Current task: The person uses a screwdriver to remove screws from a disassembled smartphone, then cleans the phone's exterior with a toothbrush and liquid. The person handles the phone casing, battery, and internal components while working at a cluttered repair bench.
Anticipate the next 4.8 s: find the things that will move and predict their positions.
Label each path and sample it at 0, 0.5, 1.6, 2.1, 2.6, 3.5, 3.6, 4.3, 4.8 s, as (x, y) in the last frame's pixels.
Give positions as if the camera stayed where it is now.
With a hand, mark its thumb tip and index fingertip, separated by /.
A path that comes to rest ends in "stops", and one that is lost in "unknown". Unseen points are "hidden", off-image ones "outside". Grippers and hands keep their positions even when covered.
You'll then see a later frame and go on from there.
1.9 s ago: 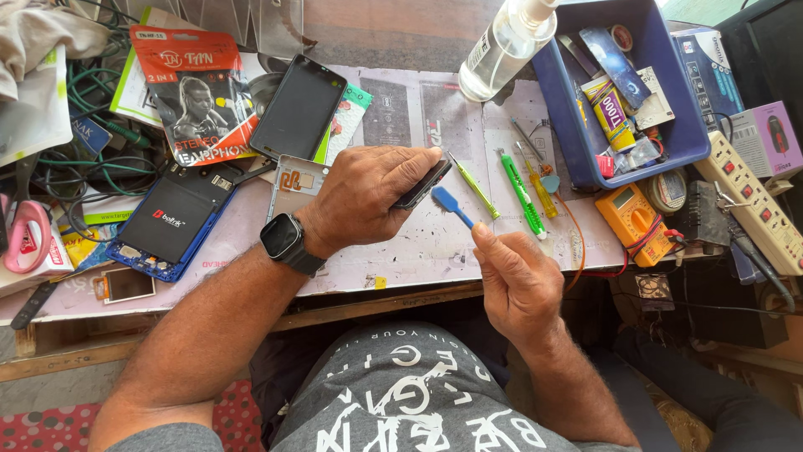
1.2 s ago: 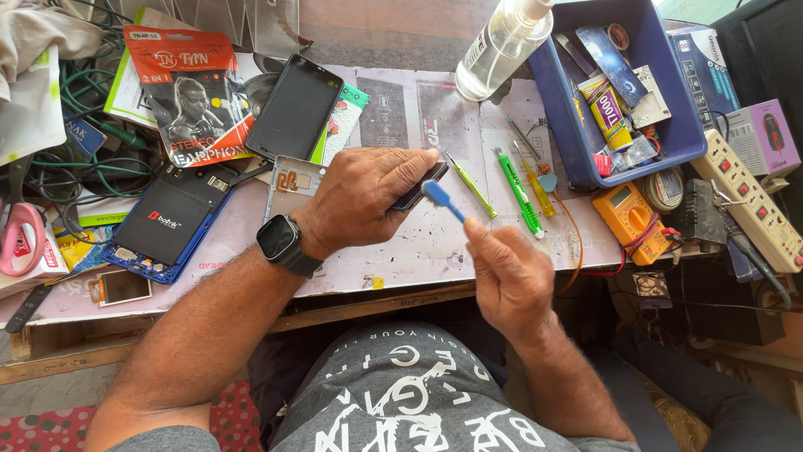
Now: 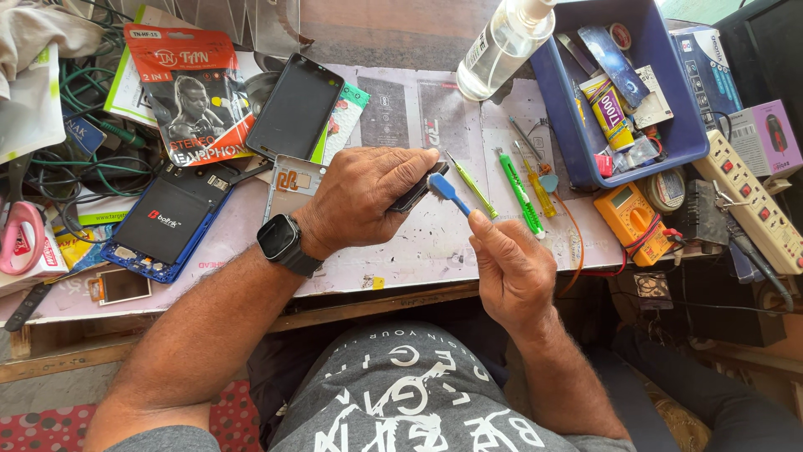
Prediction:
blue toothbrush: (467, 211) (462, 212) (458, 214) (457, 215) (457, 215) (461, 211) (462, 210) (512, 183) (471, 169)
right hand: (469, 236)/(475, 212) (465, 238)/(470, 214) (460, 241)/(466, 216) (462, 241)/(466, 216) (459, 242)/(465, 216) (457, 230)/(464, 206) (457, 230)/(465, 204) (495, 204)/(516, 173) (443, 196)/(442, 172)

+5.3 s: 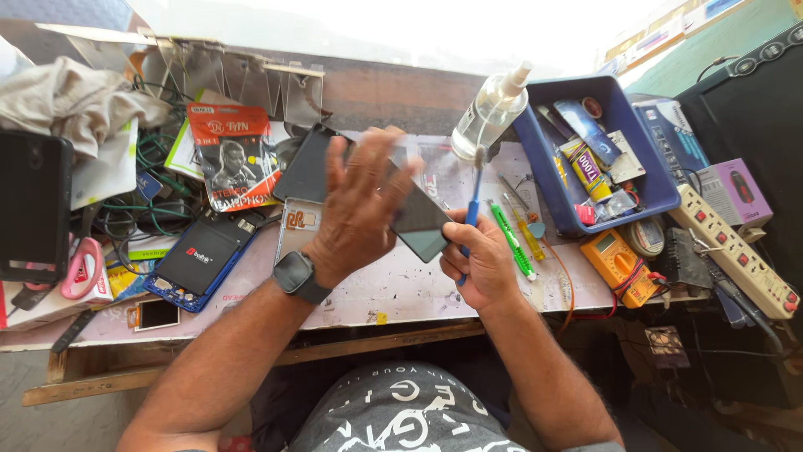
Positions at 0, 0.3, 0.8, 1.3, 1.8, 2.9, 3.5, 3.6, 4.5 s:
blue toothbrush: (473, 212) (519, 215) (492, 239) (482, 273) (430, 253) (419, 245) (445, 243) (425, 245) (428, 245)
black smartphone: (418, 216) (444, 199) (408, 211) (401, 274) stops
left hand: (400, 199)/(412, 165) (403, 205)/(369, 134) (406, 204)/(418, 177) (410, 281)/(406, 212) (412, 290)/(409, 229) (409, 284)/(407, 224) (407, 283)/(405, 223) (409, 285)/(407, 224) (409, 288)/(412, 226)
right hand: (453, 226)/(449, 218) (496, 229)/(488, 218) (476, 251)/(466, 236) (482, 282)/(478, 256) (463, 264)/(440, 244) (456, 254)/(434, 234) (464, 251)/(445, 233) (454, 254)/(436, 237) (452, 256)/(436, 237)

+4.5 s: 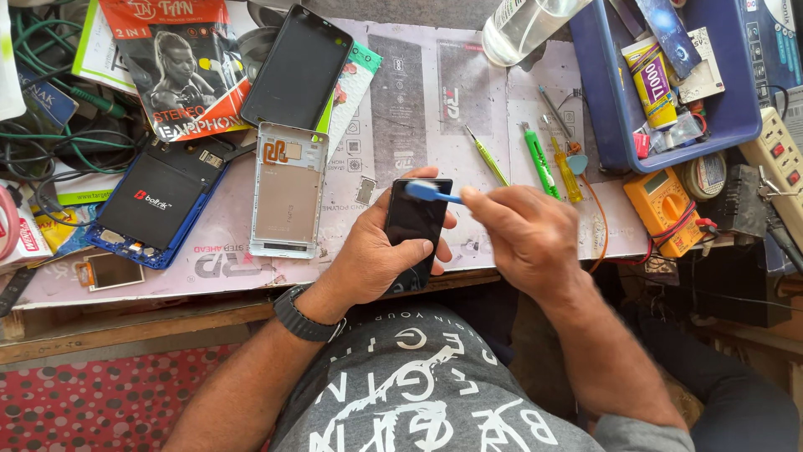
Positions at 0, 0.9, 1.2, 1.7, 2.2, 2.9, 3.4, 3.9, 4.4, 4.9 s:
blue toothbrush: (457, 200) (465, 210) (458, 207) (435, 222) (399, 280) (424, 231) (479, 211) (513, 219) (474, 293) (486, 287)
left hand: (428, 249)/(436, 171) (427, 251)/(434, 172) (429, 249)/(436, 179) (345, 205)/(440, 180) (332, 196)/(438, 179) (351, 203)/(439, 177) (413, 225)/(447, 206) (428, 226)/(448, 206) (418, 216)/(441, 201) (416, 218)/(438, 201)
right hand: (485, 213)/(469, 192) (494, 213)/(479, 195) (478, 209)/(464, 188) (476, 221)/(452, 209) (453, 248)/(428, 241) (476, 217)/(446, 198) (482, 210)/(476, 185) (506, 226)/(500, 204) (498, 271)/(476, 262) (501, 270)/(478, 262)

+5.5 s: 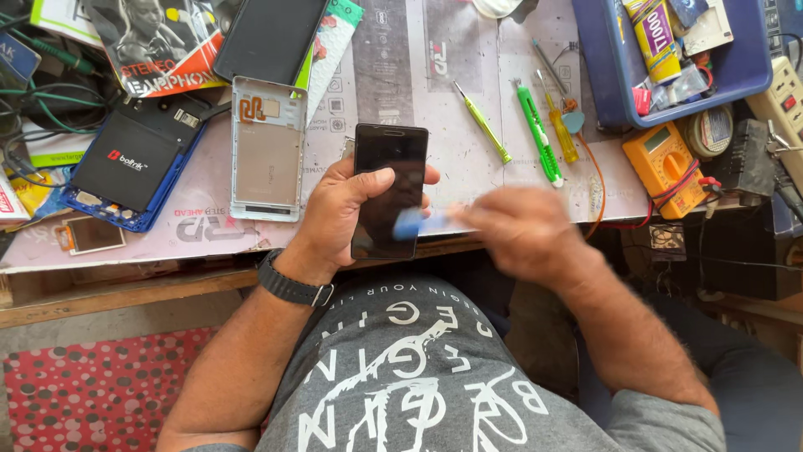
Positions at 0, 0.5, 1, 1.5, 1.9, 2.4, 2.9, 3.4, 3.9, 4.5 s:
blue toothbrush: (442, 222) (520, 130) (518, 195) stops
black smartphone: (389, 192) (381, 188) (371, 189) (393, 184) (442, 151) (430, 153) (433, 150) (511, 113) (454, 120) (447, 127)
silver phone back cover: (269, 149) (269, 149) (269, 149) (269, 149) (269, 149) (253, 123) (234, 112) (371, 152) (397, 166) (392, 152)
left hand: (386, 170)/(413, 154) (365, 155)/(406, 151) (349, 154)/(393, 152) (373, 168)/(385, 132) (269, 151)/(182, 99) (273, 153)/(198, 112) (190, 117)/(188, 121) (343, 151)/(367, 125) (359, 142)/(428, 147) (366, 139)/(423, 141)
right hand: (479, 217)/(454, 209) (519, 146)/(520, 111) (416, 200)/(414, 168) (411, 183)/(407, 150) (462, 151)/(451, 123) (450, 153)/(444, 122) (454, 150)/(444, 122) (519, 131)/(513, 106) (465, 144)/(496, 80) (453, 151)/(524, 55)

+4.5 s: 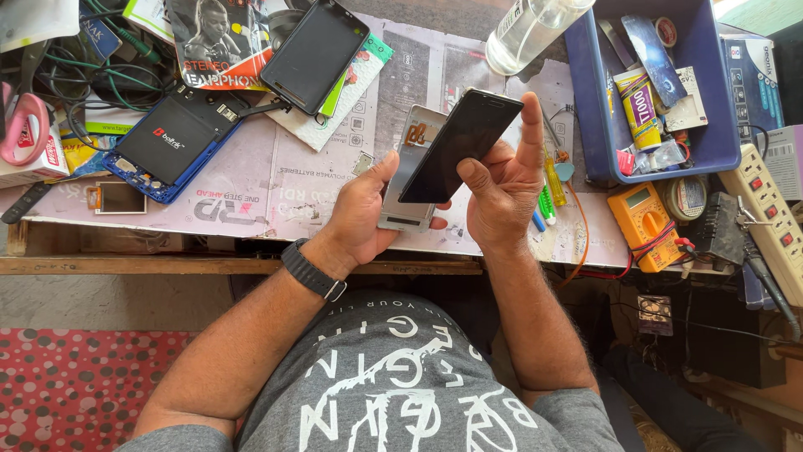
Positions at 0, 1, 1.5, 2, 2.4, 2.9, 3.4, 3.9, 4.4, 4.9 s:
black smartphone: (459, 147) (433, 167) (431, 165) (429, 168) (427, 174) (425, 171) (423, 170) (422, 170) (420, 173) (415, 175)
silver phone back cover: (406, 169) (411, 134) (410, 129) (409, 132) (419, 123) (425, 118) (427, 117) stops
left hand: (388, 151)/(436, 160) (378, 146)/(425, 150) (376, 150)/(426, 155) (382, 157)/(430, 156) (380, 164)/(430, 156) (405, 186)/(425, 160) (408, 188)/(423, 162) (410, 190)/(425, 167) (405, 194)/(427, 175) (366, 163)/(430, 169)
right hand: (462, 166)/(528, 97) (435, 182)/(500, 109) (431, 187)/(485, 122) (426, 192)/(486, 123) (424, 198)/(484, 129) (418, 199)/(486, 139) (418, 196)/(482, 140) (415, 194)/(469, 156) (404, 199)/(457, 174) (405, 202)/(464, 170)

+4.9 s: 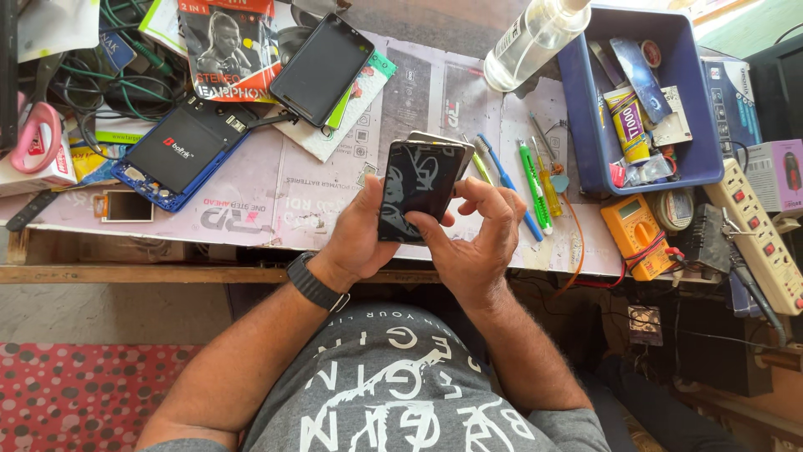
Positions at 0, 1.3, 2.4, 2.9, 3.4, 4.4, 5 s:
black smartphone: (419, 191) (416, 200) (431, 204) (437, 206) (450, 208) (451, 212) (461, 200)
silver phone back cover: (435, 137) (448, 179) (453, 172) (446, 158) (449, 156) hidden (447, 254)
left hand: (372, 180)/(433, 185) (382, 177)/(435, 185) (386, 177)/(437, 181) (391, 177)/(440, 183) (401, 176)/(457, 190) (397, 167)/(468, 201) (419, 185)/(469, 199)
right hand: (409, 217)/(466, 187) (437, 224)/(480, 214) (457, 219)/(508, 163) (458, 212)/(499, 159) (468, 199)/(497, 144) (470, 175)/(467, 148) (476, 171)/(481, 145)

